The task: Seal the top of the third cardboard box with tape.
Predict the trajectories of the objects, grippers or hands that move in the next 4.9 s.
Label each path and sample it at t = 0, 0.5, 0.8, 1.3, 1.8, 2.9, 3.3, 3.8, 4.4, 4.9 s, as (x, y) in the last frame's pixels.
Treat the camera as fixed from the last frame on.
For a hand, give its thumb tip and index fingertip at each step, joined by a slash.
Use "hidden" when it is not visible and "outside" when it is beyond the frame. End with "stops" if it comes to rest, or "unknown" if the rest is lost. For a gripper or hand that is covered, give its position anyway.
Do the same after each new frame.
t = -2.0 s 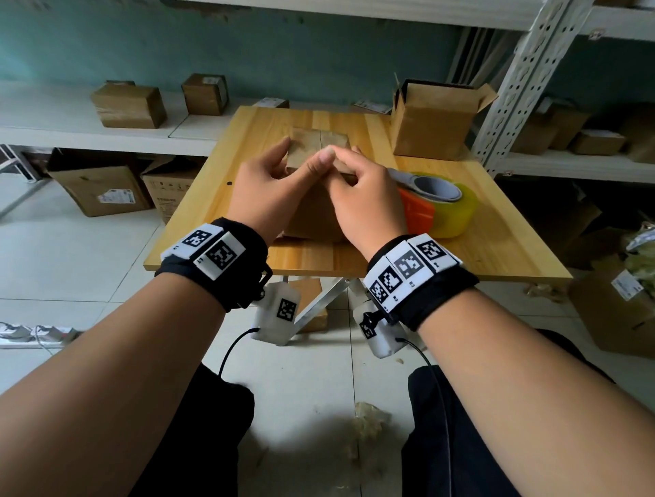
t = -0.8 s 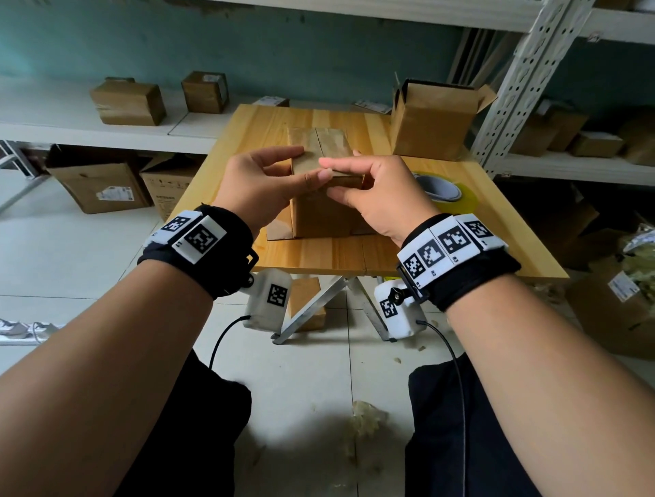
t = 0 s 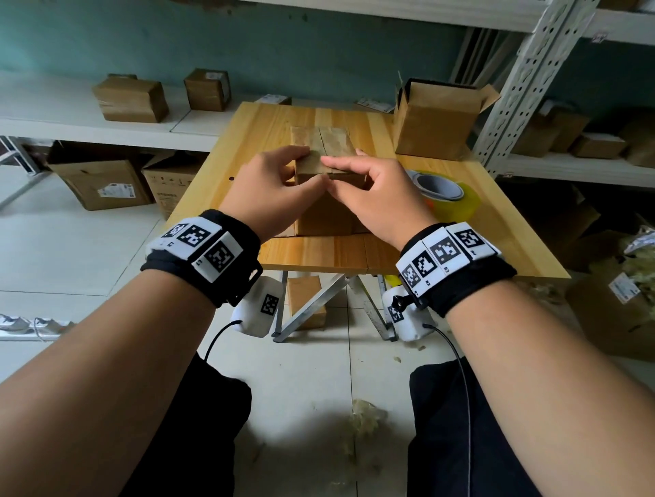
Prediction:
left hand: (325, 169)/(310, 142) (316, 173)/(310, 143) (329, 149)/(312, 150) (307, 139)/(292, 139) (333, 158)/(298, 145) (323, 138)/(317, 149) (336, 169)/(310, 150) (316, 172)/(301, 148) (313, 176)/(292, 143) (322, 198)/(263, 122)
right hand: (331, 180)/(322, 154) (331, 180)/(325, 154) (345, 183)/(325, 155) (327, 180)/(332, 158) (335, 181)/(334, 155) (324, 168)/(335, 155) (352, 169)/(338, 154) (358, 175)/(345, 156) (369, 198)/(356, 164) (367, 207)/(353, 172)

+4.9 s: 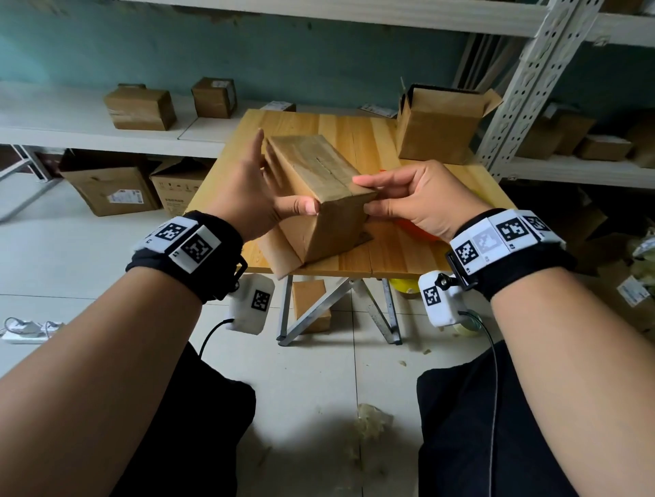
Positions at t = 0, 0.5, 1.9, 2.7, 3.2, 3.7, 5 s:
small brown cardboard box: (318, 195) (316, 195) (317, 188) (320, 180) (319, 186) (318, 189) (318, 194)
left hand: (326, 203)/(269, 129) (302, 148)/(276, 170) (270, 133)/(283, 155) (317, 148)/(292, 137) (271, 136)/(288, 159) (275, 136)/(289, 162) (322, 173)/(295, 155)
right hand: (370, 211)/(357, 177) (367, 156)/(364, 146) (363, 138)/(369, 145) (321, 154)/(377, 130) (369, 145)/(364, 148) (362, 144)/(369, 130) (313, 154)/(355, 146)

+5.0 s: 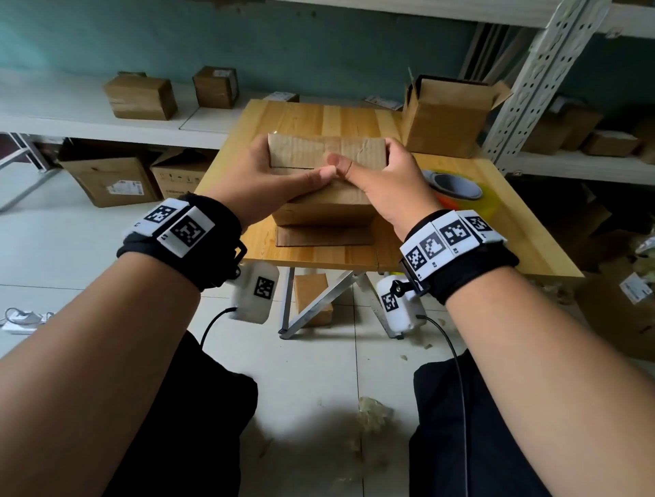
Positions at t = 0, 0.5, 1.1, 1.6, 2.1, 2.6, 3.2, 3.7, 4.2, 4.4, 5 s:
small brown cardboard box: (325, 185) (327, 183) (323, 179) (321, 176) (322, 178) (321, 177) (313, 175) (320, 178) (318, 178) (317, 180) (322, 185)
left hand: (331, 163)/(302, 145) (313, 140)/(305, 150) (307, 131)/(290, 136) (314, 133)/(277, 110) (311, 107)/(287, 119) (281, 111)/(278, 117) (308, 135)/(262, 132) (324, 143)/(273, 136) (270, 125)/(276, 134) (307, 132)/(267, 135) (301, 131)/(273, 140)
right hand: (323, 144)/(364, 137) (338, 143)/(375, 117) (335, 149)/(377, 130) (337, 147)/(370, 133) (346, 139)/(344, 158) (370, 146)/(359, 180) (335, 150)/(366, 123) (360, 136)/(375, 129) (372, 133)/(377, 144) (341, 145)/(371, 142) (349, 142)/(377, 129)

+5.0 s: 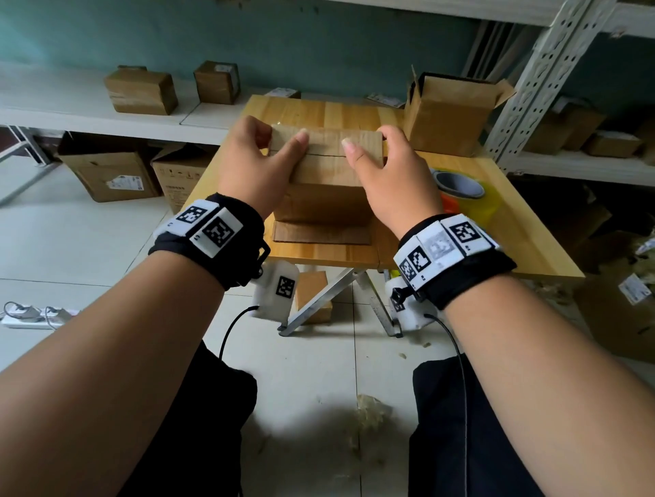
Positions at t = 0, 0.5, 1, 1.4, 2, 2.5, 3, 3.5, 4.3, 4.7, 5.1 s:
small brown cardboard box: (324, 181) (325, 181) (325, 178) (321, 171) (312, 142) (315, 117) (321, 131) (317, 166) stops
left hand: (304, 127)/(275, 136) (319, 133)/(274, 137) (282, 121)/(277, 137) (262, 114)/(276, 123) (243, 94)/(258, 108) (260, 130)/(235, 106) (256, 167)/(269, 126) (253, 174)/(263, 159) (236, 134)/(244, 125) (234, 129)/(242, 127) (243, 136)/(249, 137)
right hand: (352, 138)/(380, 126) (341, 138)/(378, 131) (367, 133)/(382, 121) (371, 127)/(384, 124) (355, 130)/(370, 111) (365, 136)/(377, 123) (357, 157)/(384, 135) (341, 190)/(374, 142) (387, 162)/(399, 135) (401, 137)/(412, 135) (401, 129)/(402, 137)

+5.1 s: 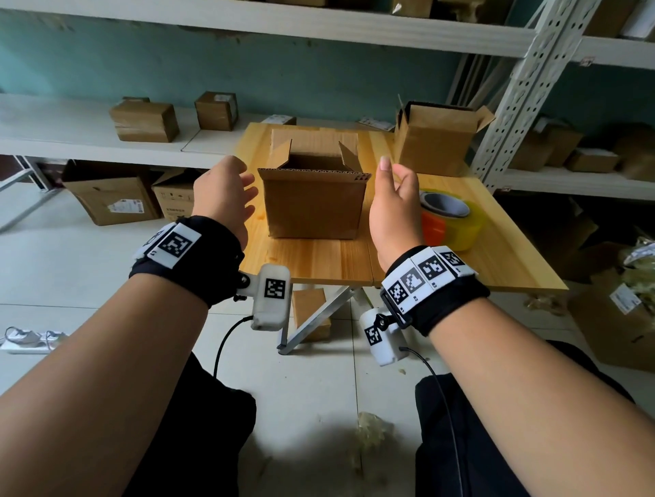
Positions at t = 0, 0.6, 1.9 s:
small brown cardboard box: (313, 191) (318, 168) (453, 124)
left hand: (243, 166)/(249, 166) (260, 154)/(266, 160) (424, 93)/(428, 108)
right hand: (388, 157)/(390, 163) (391, 144)/(376, 156) (530, 79)/(504, 102)

